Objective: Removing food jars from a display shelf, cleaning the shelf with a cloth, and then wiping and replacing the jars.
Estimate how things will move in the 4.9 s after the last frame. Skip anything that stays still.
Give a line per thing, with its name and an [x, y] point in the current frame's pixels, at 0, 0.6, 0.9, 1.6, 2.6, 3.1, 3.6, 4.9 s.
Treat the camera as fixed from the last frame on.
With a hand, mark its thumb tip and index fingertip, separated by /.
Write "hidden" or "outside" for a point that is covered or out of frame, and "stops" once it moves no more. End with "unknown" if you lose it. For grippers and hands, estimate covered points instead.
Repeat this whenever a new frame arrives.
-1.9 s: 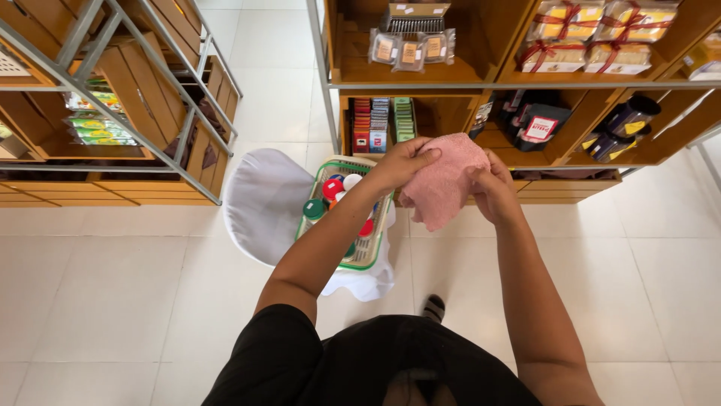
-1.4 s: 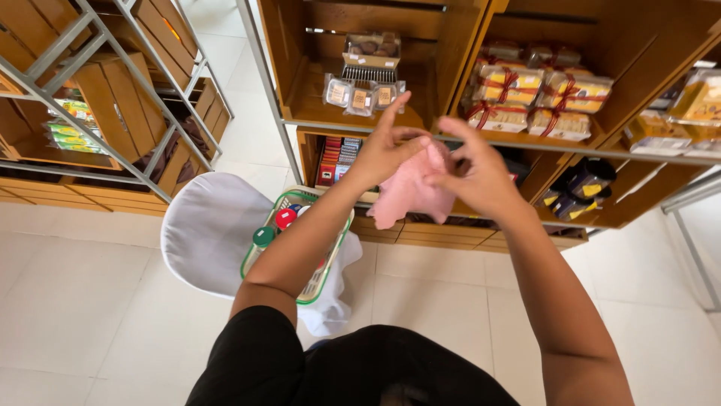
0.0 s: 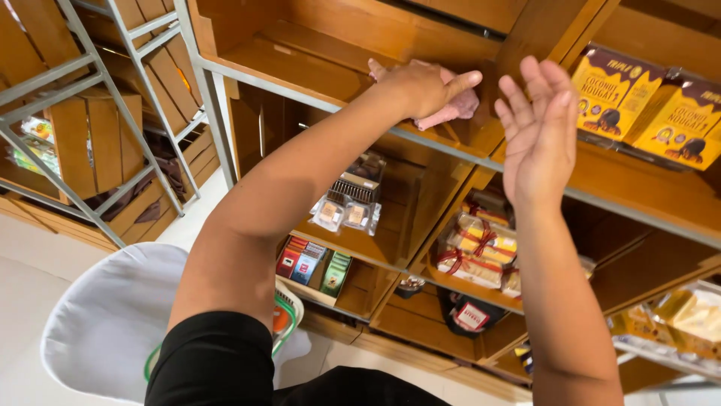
pink cloth: [453, 105] [393, 76] [439, 85] [490, 73] [347, 65] [398, 81] [333, 65] hidden
left hand: [478, 79]/[447, 94] [370, 66]/[392, 68] [409, 89]/[416, 97] [475, 81]/[479, 81] [322, 63]/[347, 57] [368, 78]/[395, 70] [302, 70]/[315, 67] [278, 3]/outside
right hand: [566, 99]/[540, 68] [553, 123]/[516, 96] [544, 127]/[512, 98] [540, 142]/[519, 116] [509, 146]/[479, 120] [463, 104]/[432, 84] [450, 95]/[419, 83] [475, 87]/[443, 72]

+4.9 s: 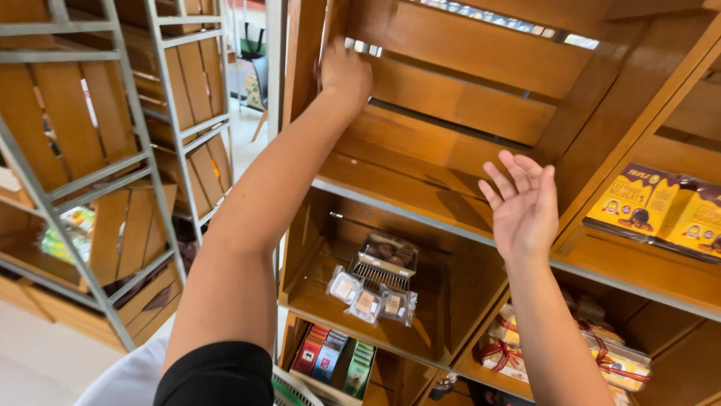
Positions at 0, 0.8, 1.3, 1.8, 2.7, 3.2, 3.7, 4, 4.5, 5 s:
pink cloth: hidden [453, 36] [504, 18] [640, 86] [446, 162] [466, 199] [378, 169] [480, 209] [547, 228] [390, 196]
left hand: [346, 99]/[346, 78] [436, 70]/[448, 46] [491, 36]/[492, 2] [596, 116]/[616, 70] [416, 164]/[421, 161] [427, 193]/[448, 183] [379, 207]/[391, 179] [481, 255]/[492, 228] [540, 265]/[562, 251] [393, 249]/[403, 223]
right hand: [553, 173]/[519, 160] [609, 166]/[581, 145] [680, 182]/[655, 156] [701, 188]/[657, 161] [592, 234]/[558, 215] [553, 254]/[526, 232] [564, 279]/[538, 253] [601, 306]/[569, 281] [613, 340]/[580, 319] [562, 368]/[539, 351]

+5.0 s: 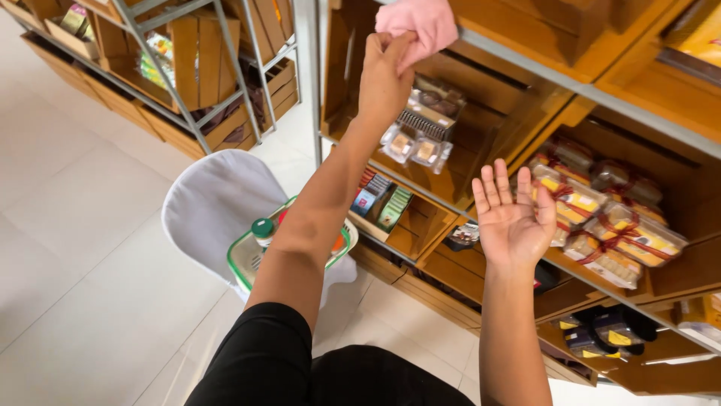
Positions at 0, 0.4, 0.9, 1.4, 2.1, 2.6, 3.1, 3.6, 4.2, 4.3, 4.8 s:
pink cloth: [419, 27] [312, 110] [310, 219] [290, 253] [272, 234] [266, 240] stops
white cloth: [296, 234] [296, 234] [296, 234] [296, 234] [309, 220] [278, 230] [271, 246] [278, 193] [267, 191] [263, 204] [266, 158]
white-lidded peanut butter jar: [304, 242] [304, 242] [304, 242] [304, 242] [304, 242] [304, 242] [309, 220] [287, 219] [257, 207] [262, 216] [263, 176]
left hand: [403, 73]/[415, 39] [289, 143]/[293, 113] [278, 234]/[280, 211] [271, 246]/[274, 231] [273, 240]/[274, 231] [281, 237]/[279, 228] [276, 254]/[280, 243] [280, 208]/[291, 194] [272, 201]/[289, 191] [270, 210]/[289, 203] [274, 166]/[286, 149]
right hand: [542, 190]/[524, 174] [358, 188]/[350, 175] [307, 223]/[314, 225] [296, 251]/[307, 249] [313, 232]/[319, 233] [309, 246]/[326, 240] [306, 239]/[332, 227] [284, 240]/[318, 233] [261, 222]/[309, 210] [267, 221]/[312, 210] [320, 189]/[326, 176]

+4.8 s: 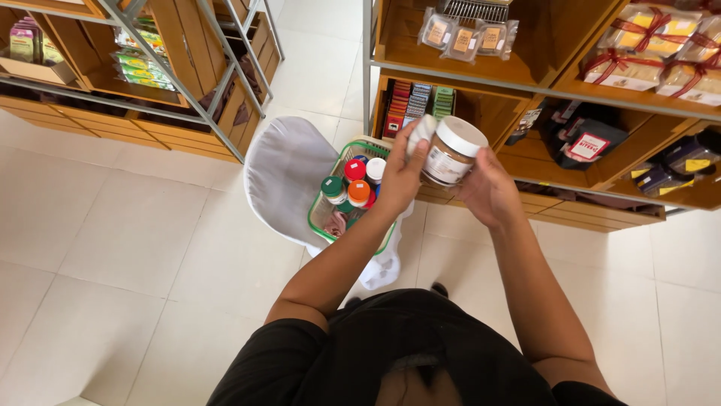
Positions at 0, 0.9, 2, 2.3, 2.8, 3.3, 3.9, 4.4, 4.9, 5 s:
white cloth: [421, 135] [628, 141] outside outside outside outside outside [403, 144] [367, 194] [362, 197]
white-lidded peanut butter jar: [453, 152] [570, 118] outside outside outside outside outside hidden hidden hidden
left hand: [424, 142]/[424, 120] [599, 149]/[608, 118] outside outside outside outside outside [393, 137]/[387, 130] [342, 185]/[360, 183] [341, 190]/[355, 188]
right hand: [483, 146]/[464, 133] [595, 113]/[568, 117] outside outside outside outside outside [451, 140]/[450, 126] [414, 203]/[414, 191] [405, 210]/[406, 197]

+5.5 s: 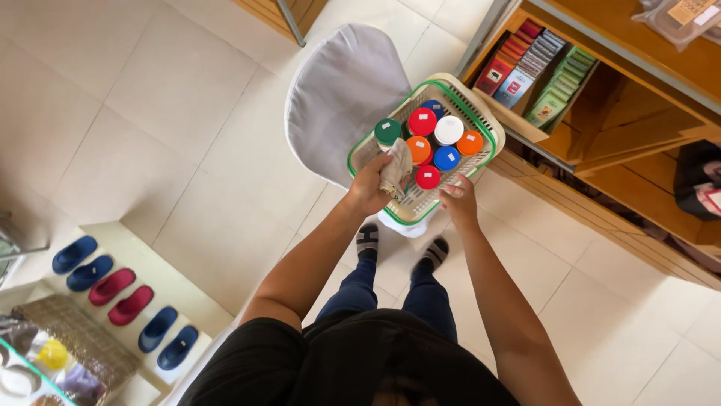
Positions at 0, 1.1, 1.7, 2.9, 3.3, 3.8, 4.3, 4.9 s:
white cloth: [395, 169] [394, 192] [396, 177] outside [694, 349] [677, 316] outside [707, 143]
white-lidded peanut butter jar: [448, 131] [433, 134] [420, 183] outside outside outside outside outside
left hand: [392, 153]/[397, 147] [396, 185]/[395, 172] [391, 148]/[402, 142] [561, 397]/outside [674, 354]/outside [706, 287]/[718, 266] outside [711, 133]/outside
right hand: [438, 190]/[460, 175] [420, 151]/[445, 126] [406, 187]/[459, 146] [482, 328]/[547, 269] [657, 356]/outside outside outside [697, 222]/outside

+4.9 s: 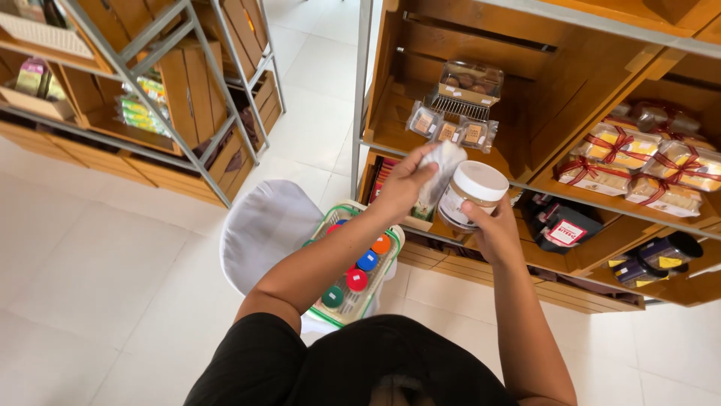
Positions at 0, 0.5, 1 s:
white cloth: [440, 169] [488, 124] [469, 60]
white-lidded peanut butter jar: [472, 194] [464, 159] outside
left hand: [436, 164]/[442, 143] [476, 116]/[504, 106] [462, 37]/[472, 7]
right hand: [464, 205]/[482, 179] [444, 181]/[479, 128] [490, 16]/outside

